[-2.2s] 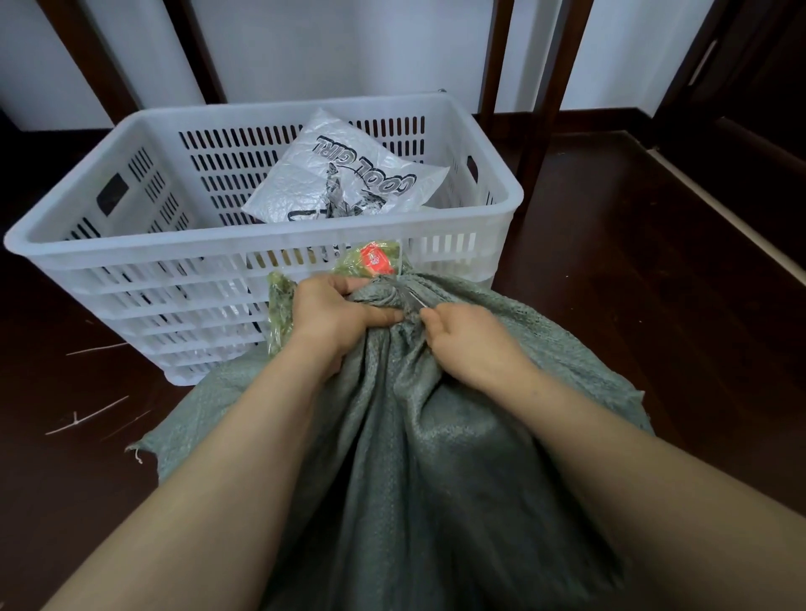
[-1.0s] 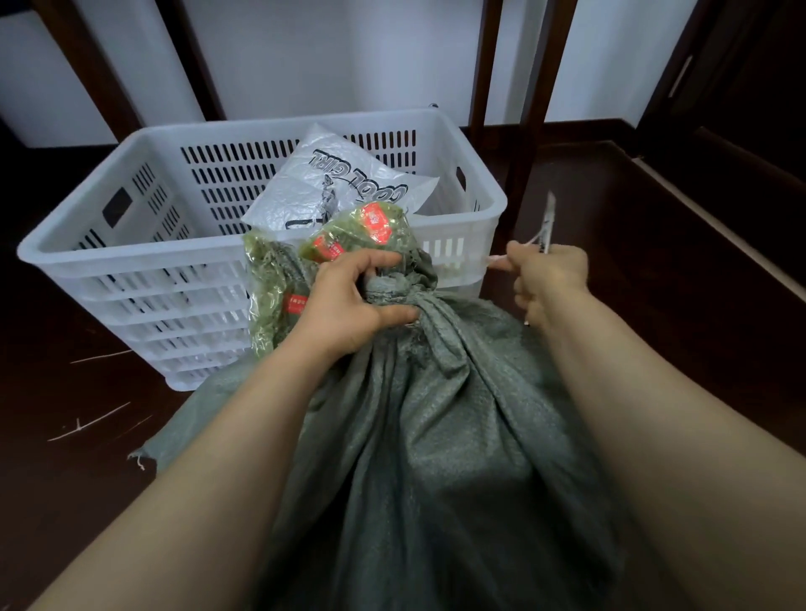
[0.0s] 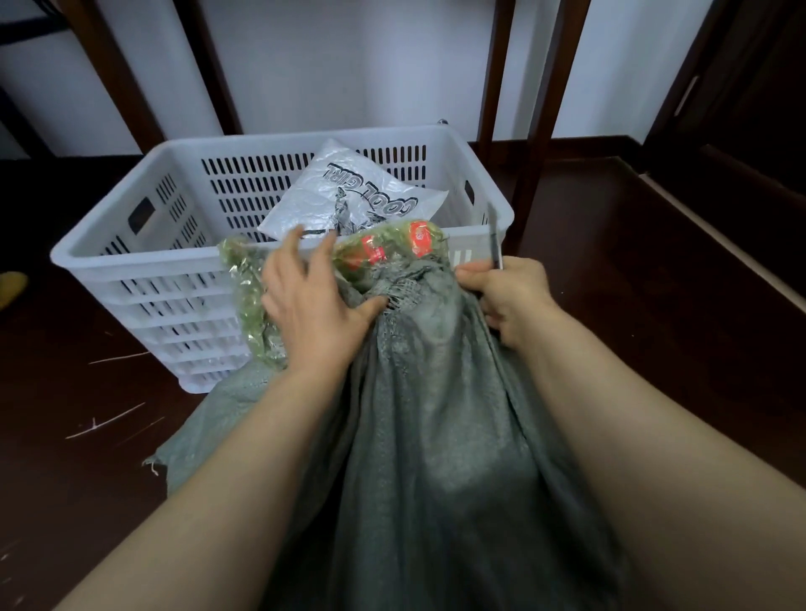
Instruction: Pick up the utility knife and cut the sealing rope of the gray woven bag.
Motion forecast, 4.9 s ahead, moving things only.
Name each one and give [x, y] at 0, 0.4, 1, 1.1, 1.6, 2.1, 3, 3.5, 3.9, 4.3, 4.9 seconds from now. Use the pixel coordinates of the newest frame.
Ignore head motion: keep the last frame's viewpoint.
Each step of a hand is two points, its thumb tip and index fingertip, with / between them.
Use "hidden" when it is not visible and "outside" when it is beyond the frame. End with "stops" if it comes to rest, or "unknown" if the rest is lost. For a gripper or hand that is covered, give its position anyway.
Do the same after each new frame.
slim metal utility knife: [497, 258] [541, 259] [499, 206] [491, 190] [465, 220] [563, 217] [513, 240] [452, 236] [446, 233] [456, 228] [437, 246]
gray-green woven bag: [416, 435] [423, 429] [434, 430] [434, 432] [442, 442] [445, 436] [428, 441] [429, 440] [423, 428] [416, 417] [414, 418]
left hand: [385, 293]/[323, 223] [381, 341]/[318, 266] [412, 269]/[418, 225] [405, 272]/[379, 180] [422, 287]/[392, 294] [371, 325]/[354, 303] [366, 311]/[350, 288] [372, 258]/[314, 259] [368, 264]/[362, 255] [380, 227]/[380, 252] [363, 242]/[357, 255]
right hand: [452, 280]/[460, 273] [501, 287]/[498, 271] [457, 258]/[452, 241] [458, 243]/[446, 218] [441, 259]/[441, 238] [537, 252]/[551, 251] [523, 264]/[509, 254] [405, 271]/[419, 264] [387, 248]/[411, 261] [407, 258]/[434, 255] [419, 247]/[417, 251]

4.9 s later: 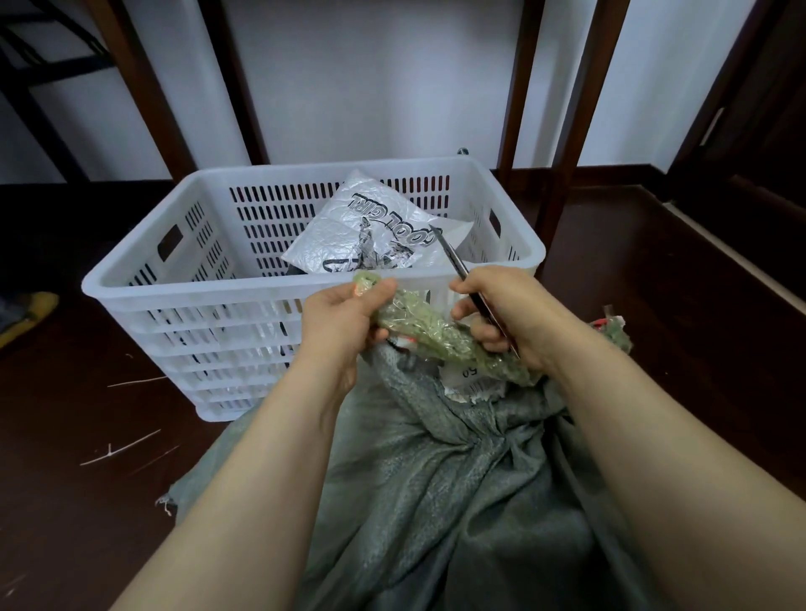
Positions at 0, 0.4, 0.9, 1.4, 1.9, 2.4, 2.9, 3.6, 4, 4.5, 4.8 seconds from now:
slim metal utility knife: [472, 287] [468, 279] [445, 262] [433, 281] [427, 289] [431, 307] [482, 265] [476, 271] [479, 290] [491, 257] [488, 248]
left hand: [396, 282]/[390, 295] [372, 274]/[379, 280] [359, 271]/[364, 286] [351, 258]/[352, 267] [353, 252]/[354, 271] [351, 257]/[349, 269] [395, 280]/[391, 278] [396, 326]/[405, 285] [406, 315]/[396, 293] [455, 299]/[447, 291] [429, 270]/[420, 294]
right hand: [454, 288]/[452, 291] [463, 282]/[449, 281] [440, 264]/[438, 280] [434, 276]/[443, 290] [429, 284]/[448, 301] [439, 300]/[452, 313] [426, 282]/[449, 278] [450, 293]/[456, 287] [431, 324]/[455, 308] [456, 269]/[461, 271] [457, 256]/[465, 281]

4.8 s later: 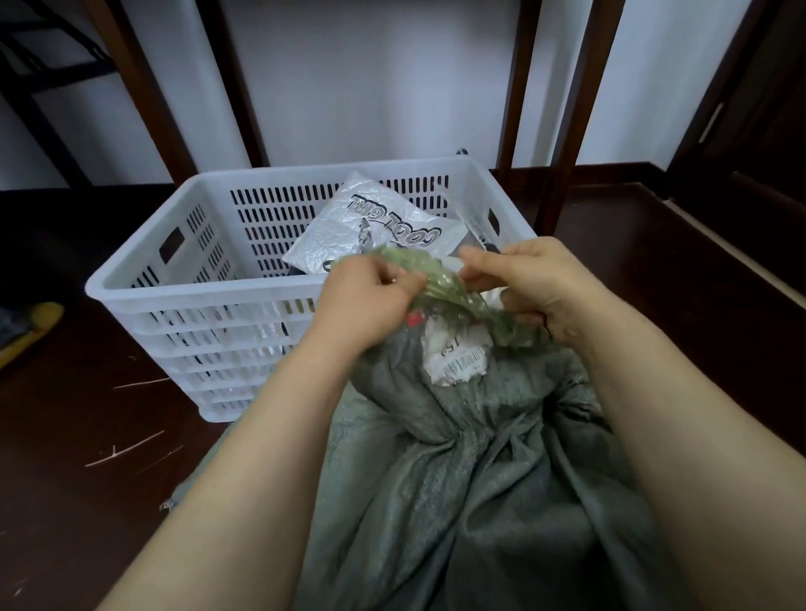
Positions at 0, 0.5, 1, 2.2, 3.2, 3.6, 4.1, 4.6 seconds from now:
slim metal utility knife: [485, 246] [466, 238] [462, 270] [502, 285] [492, 251] [464, 249] [496, 244] [494, 201]
left hand: [428, 268]/[418, 292] [374, 266]/[374, 295] [371, 252]/[387, 282] [396, 311]/[375, 240] [391, 277]/[326, 252] [401, 293]/[385, 260] [423, 287]/[408, 250] [404, 281]/[404, 288]
right hand: [455, 254]/[463, 279] [468, 245]/[454, 250] [455, 271]/[455, 280] [493, 293]/[503, 315] [450, 268]/[472, 272] [400, 286]/[426, 264] [447, 276]/[459, 271] [476, 208]/[470, 237]

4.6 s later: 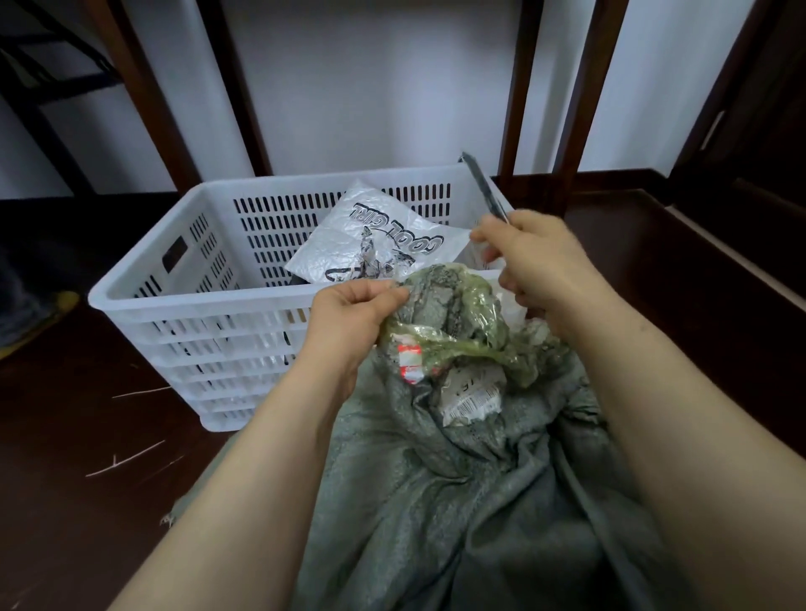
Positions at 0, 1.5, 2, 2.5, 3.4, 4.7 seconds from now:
slim metal utility knife: [497, 212] [500, 256] [446, 277] [429, 291] [403, 312] [483, 265]
left hand: [407, 292]/[407, 299] [439, 256]/[426, 288] [368, 251]/[368, 280] [387, 250]/[372, 288] [381, 256]/[374, 286] [387, 315]/[373, 294]
right hand: [479, 218]/[473, 247] [439, 277]/[449, 270] [448, 271]/[450, 291] [426, 280]/[433, 289] [415, 310]/[423, 317] [441, 275]/[455, 281]

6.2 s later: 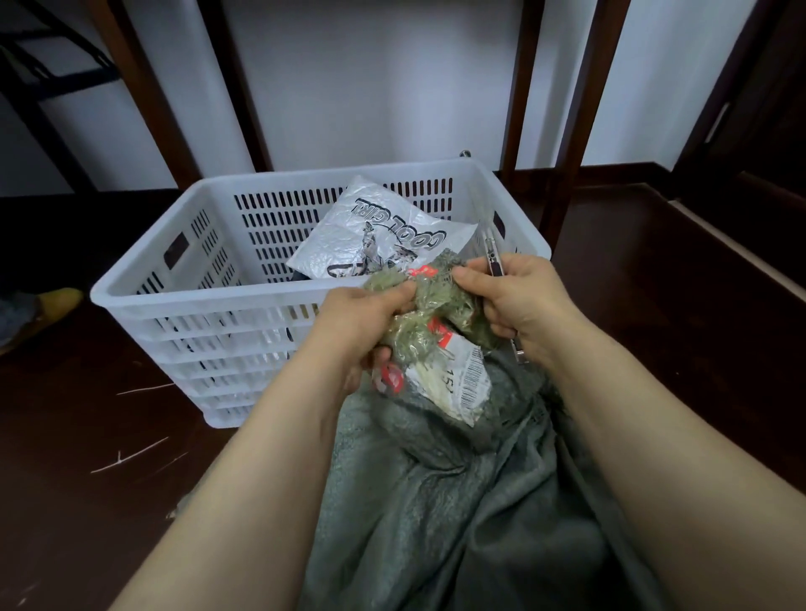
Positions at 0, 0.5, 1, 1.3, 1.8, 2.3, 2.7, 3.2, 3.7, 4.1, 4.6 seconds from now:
slim metal utility knife: [496, 268] [454, 275] [439, 290] [436, 289] [401, 310] [406, 321] [394, 318] [389, 320] [405, 328] [495, 266] [498, 263]
gray-green woven bag: [447, 479] [466, 471] [463, 473] [461, 469] [446, 484] [437, 488] [443, 485] [434, 480] [434, 486] [449, 479] [437, 472]
left hand: [418, 281]/[409, 306] [380, 265]/[378, 282] [377, 264]/[377, 280] [373, 261]/[368, 283] [384, 262]/[383, 281] [366, 253]/[358, 297] [387, 269]/[366, 295] [370, 257]/[361, 283] [356, 266]/[335, 293] [375, 270]/[367, 288] [361, 247]/[363, 274]
right hand: [452, 273]/[465, 275] [456, 275]/[457, 298] [441, 282]/[448, 301] [441, 280]/[450, 299] [414, 298]/[419, 307] [421, 314]/[422, 326] [408, 307]/[418, 312] [404, 318]/[403, 329] [416, 320]/[418, 327] [449, 290]/[461, 302] [448, 258]/[470, 269]

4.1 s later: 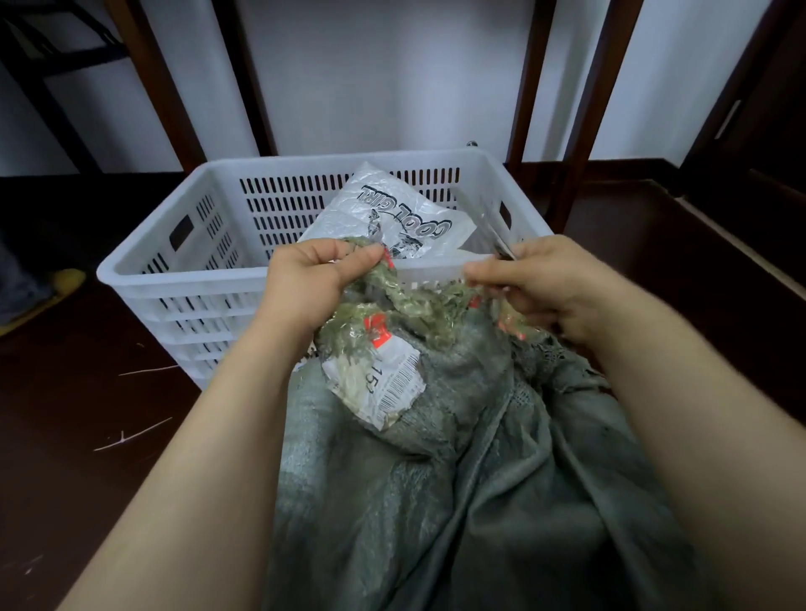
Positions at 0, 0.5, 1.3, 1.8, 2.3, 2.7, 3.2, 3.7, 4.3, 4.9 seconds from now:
slim metal utility knife: [506, 252] [508, 249] [491, 240] [504, 240] [540, 223] [513, 235] [573, 214] [504, 252] [553, 234] [537, 205]
gray-green woven bag: [453, 460] [442, 453] [464, 449] [470, 450] [466, 452] [469, 451] [470, 454] [466, 452] [474, 452] [470, 443]
left hand: [386, 253]/[377, 271] [373, 229]/[374, 257] [420, 283]/[422, 260] [431, 285]/[422, 270] [440, 289]/[432, 288] [449, 314]/[456, 266] [425, 310]/[429, 278] [420, 286]/[422, 235] [467, 305]/[436, 267] [479, 297]/[465, 280]
right hand: [459, 275]/[471, 287] [458, 243]/[480, 255] [457, 260]/[479, 277] [463, 259]/[484, 285] [497, 252]/[514, 246] [460, 253]/[469, 254] [511, 243]/[525, 232] [444, 279]/[463, 273] [514, 238]/[536, 250] [486, 202]/[501, 220]

